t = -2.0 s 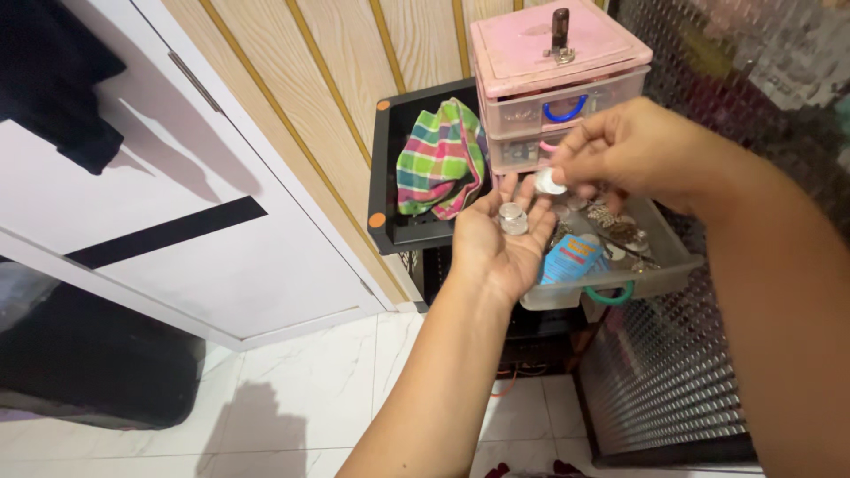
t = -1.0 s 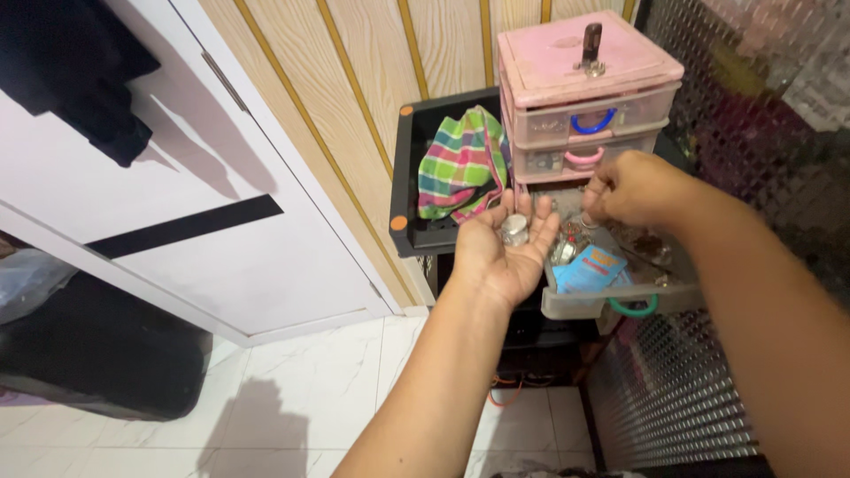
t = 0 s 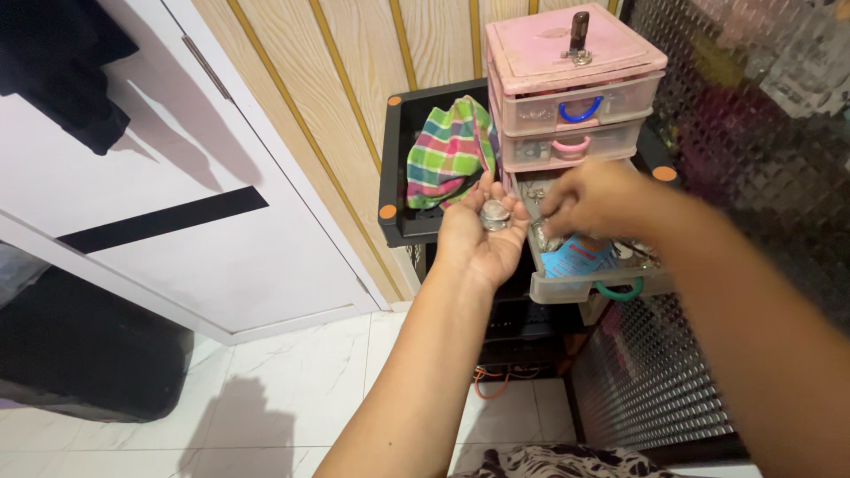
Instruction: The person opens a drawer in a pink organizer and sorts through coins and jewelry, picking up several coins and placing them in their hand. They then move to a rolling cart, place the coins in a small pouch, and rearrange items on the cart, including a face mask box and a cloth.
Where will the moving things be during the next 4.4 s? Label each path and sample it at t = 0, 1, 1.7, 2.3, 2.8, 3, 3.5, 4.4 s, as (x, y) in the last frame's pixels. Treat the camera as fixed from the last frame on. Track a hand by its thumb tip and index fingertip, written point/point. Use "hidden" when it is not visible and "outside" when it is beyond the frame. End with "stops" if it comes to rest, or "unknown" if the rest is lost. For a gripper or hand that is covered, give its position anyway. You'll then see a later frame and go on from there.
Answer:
handful of silver coins: (495, 215) (502, 221) hidden hidden (549, 210) hidden hidden (480, 204)
left hand: (478, 189)/(490, 174) (489, 190)/(503, 176) (610, 215)/(604, 214) (600, 252)/(587, 246) (547, 150)/(577, 185) (572, 167)/(582, 182) (555, 202)/(551, 194) (466, 160)/(499, 167)
right hand: (547, 238)/(548, 219) (558, 235)/(561, 224) (622, 239)/(617, 228) (597, 231)/(613, 222) (587, 161)/(577, 178) (597, 188)/(598, 180) (588, 221)/(585, 214) (581, 260)/(586, 236)

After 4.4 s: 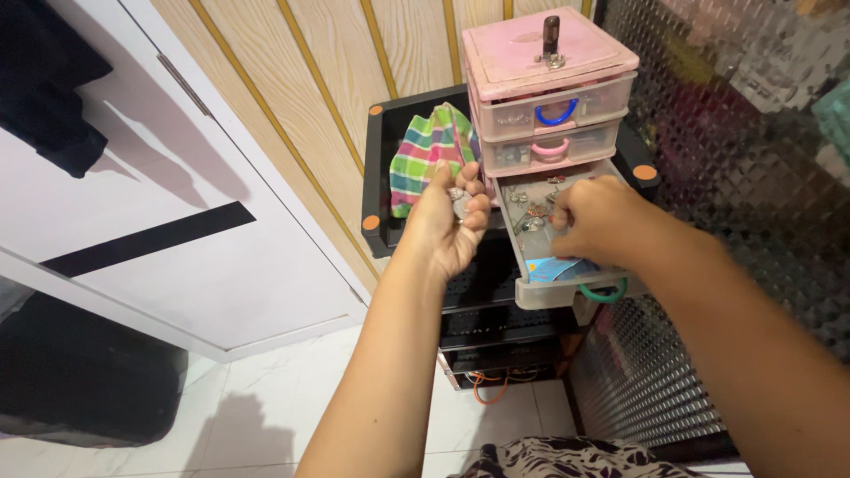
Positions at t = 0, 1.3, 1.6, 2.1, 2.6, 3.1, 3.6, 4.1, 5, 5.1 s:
handful of silver coins: (461, 203) (467, 219) (481, 218) (509, 213) (523, 210) (524, 212) (487, 203) (466, 207) stops
left hand: (444, 160)/(477, 166) (442, 191)/(463, 175) (452, 191)/(482, 170) (494, 182)/(507, 173) (511, 176)/(521, 167) (511, 179)/(522, 169) (469, 179)/(479, 164) (443, 187)/(454, 171) (449, 189)/(457, 174) (452, 188)/(459, 174)
right hand: (563, 252)/(567, 229) (574, 216)/(578, 212) (535, 177)/(530, 176) (664, 210)/(650, 195) (662, 220)/(626, 195) (634, 214)/(615, 199) (625, 240)/(616, 238) (601, 243)/(582, 234) (596, 223)/(591, 222) (575, 228)/(578, 222)

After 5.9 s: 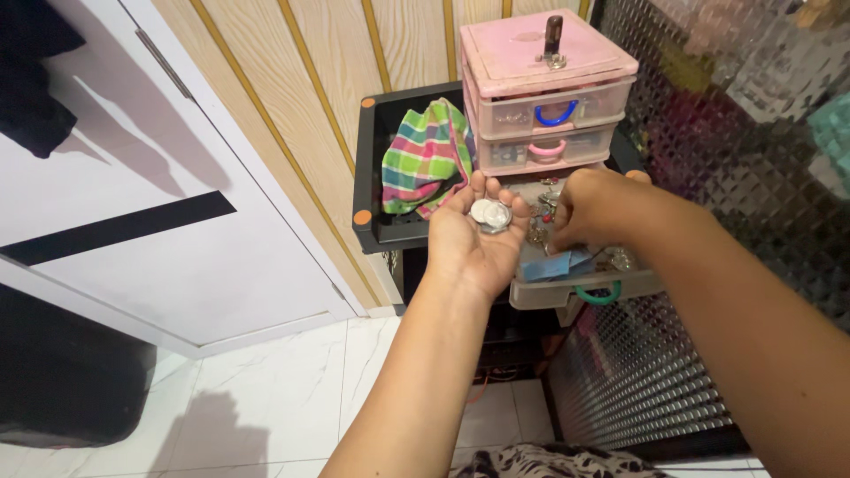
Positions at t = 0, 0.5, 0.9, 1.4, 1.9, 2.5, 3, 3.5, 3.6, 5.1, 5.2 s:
handful of silver coins: (490, 215) (511, 215) (546, 214) (541, 214) (542, 214) (540, 213) (533, 212) (530, 211) (534, 211) (542, 201) (543, 197)
blue paper packet: (554, 264) (581, 253) stops
thin metal hairpin: hidden (605, 245) (605, 245) (606, 235) (606, 225) (613, 250) hidden hidden hidden hidden hidden
pearl brooch: (596, 207) (596, 207) (596, 207) (596, 207) (596, 207) (596, 207) (608, 221) hidden hidden hidden hidden
left hand: (470, 186)/(483, 176) (486, 190)/(501, 175) (525, 185)/(536, 172) (526, 174)/(538, 176) (529, 170)/(540, 178) (520, 185)/(535, 169) (516, 183)/(524, 176) (511, 186)/(527, 168) (512, 185)/(529, 168) (529, 170)/(547, 154) (523, 165)/(543, 149)
right hand: (558, 254)/(573, 244) (567, 207)/(583, 200) (589, 155)/(593, 163) (614, 260)/(626, 241) (633, 225)/(640, 213) (599, 181)/(603, 176) (625, 225)/(620, 216) (592, 215)/(607, 203) (588, 209)/(605, 197) (570, 215)/(576, 198) (574, 213)/(576, 196)

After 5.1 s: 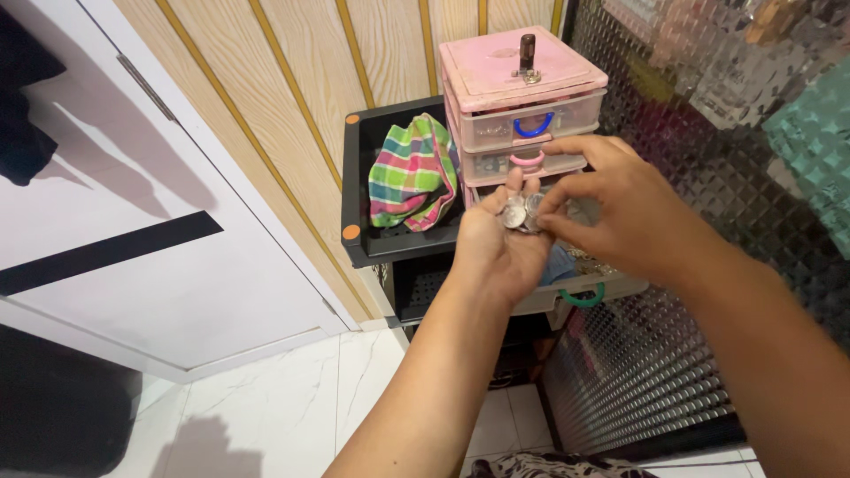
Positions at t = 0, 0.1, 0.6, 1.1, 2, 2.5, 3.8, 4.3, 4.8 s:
handful of silver coins: (521, 214) (521, 210) (519, 210) (516, 218) (485, 204) (488, 214) hidden hidden hidden
left hand: (506, 184)/(523, 168) (501, 179)/(519, 164) (502, 181)/(520, 165) (498, 186)/(512, 175) (476, 160)/(492, 153) (482, 163)/(502, 164) (545, 121)/(541, 110) (544, 148)/(536, 120) (536, 149)/(531, 119)
right hand: (546, 228)/(551, 211) (550, 225)/(550, 209) (548, 227)/(541, 209) (546, 228)/(554, 216) (572, 214)/(568, 216) (566, 223)/(581, 225) (578, 195)/(591, 193) (570, 81)/(582, 74) (595, 81)/(595, 69)

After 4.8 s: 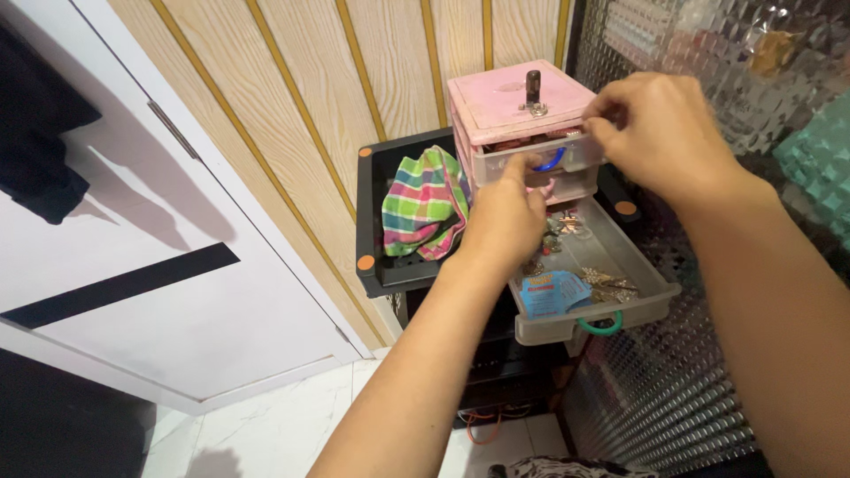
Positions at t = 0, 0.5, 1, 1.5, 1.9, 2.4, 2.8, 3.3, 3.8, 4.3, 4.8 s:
handful of silver coins: hidden hidden (503, 252) (510, 250) (513, 253) (504, 247) (527, 255) (516, 254) (514, 252) (510, 253) (502, 239)
left hand: (542, 190)/(536, 161) (529, 189)/(526, 183) (492, 217)/(504, 216) (480, 227)/(506, 207) (477, 225)/(509, 208) (489, 210)/(500, 207) (512, 222)/(526, 212) (499, 229)/(509, 213) (496, 228)/(507, 210) (490, 231)/(501, 212) (480, 221)/(492, 201)
right hand: (595, 127)/(594, 115) (594, 257)/(567, 210) (578, 278)/(578, 256) (574, 267)/(578, 250) (556, 223)/(563, 212) (591, 273)/(589, 257) (561, 219)/(559, 216) (558, 248)/(553, 236) (545, 246)/(554, 237) (559, 225)/(569, 222) (533, 181)/(509, 186)

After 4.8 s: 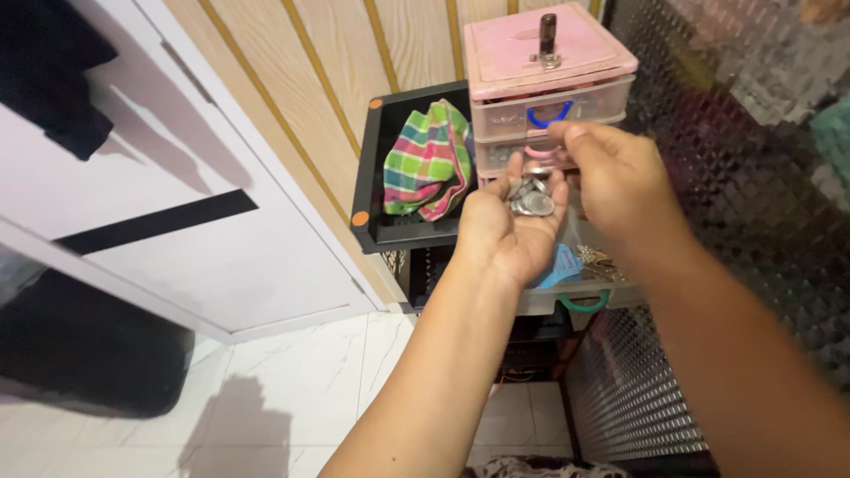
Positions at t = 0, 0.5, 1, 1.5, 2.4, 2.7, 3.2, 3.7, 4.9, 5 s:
handful of silver coins: (530, 198) (476, 212) hidden hidden outside outside outside outside hidden hidden
left hand: (508, 177)/(523, 155) (450, 189)/(452, 155) (226, 292)/(217, 245) outside outside outside outside outside outside outside
right hand: (568, 132)/(541, 138) (475, 175)/(452, 173) (282, 271)/(254, 296) outside outside outside outside outside outside outside

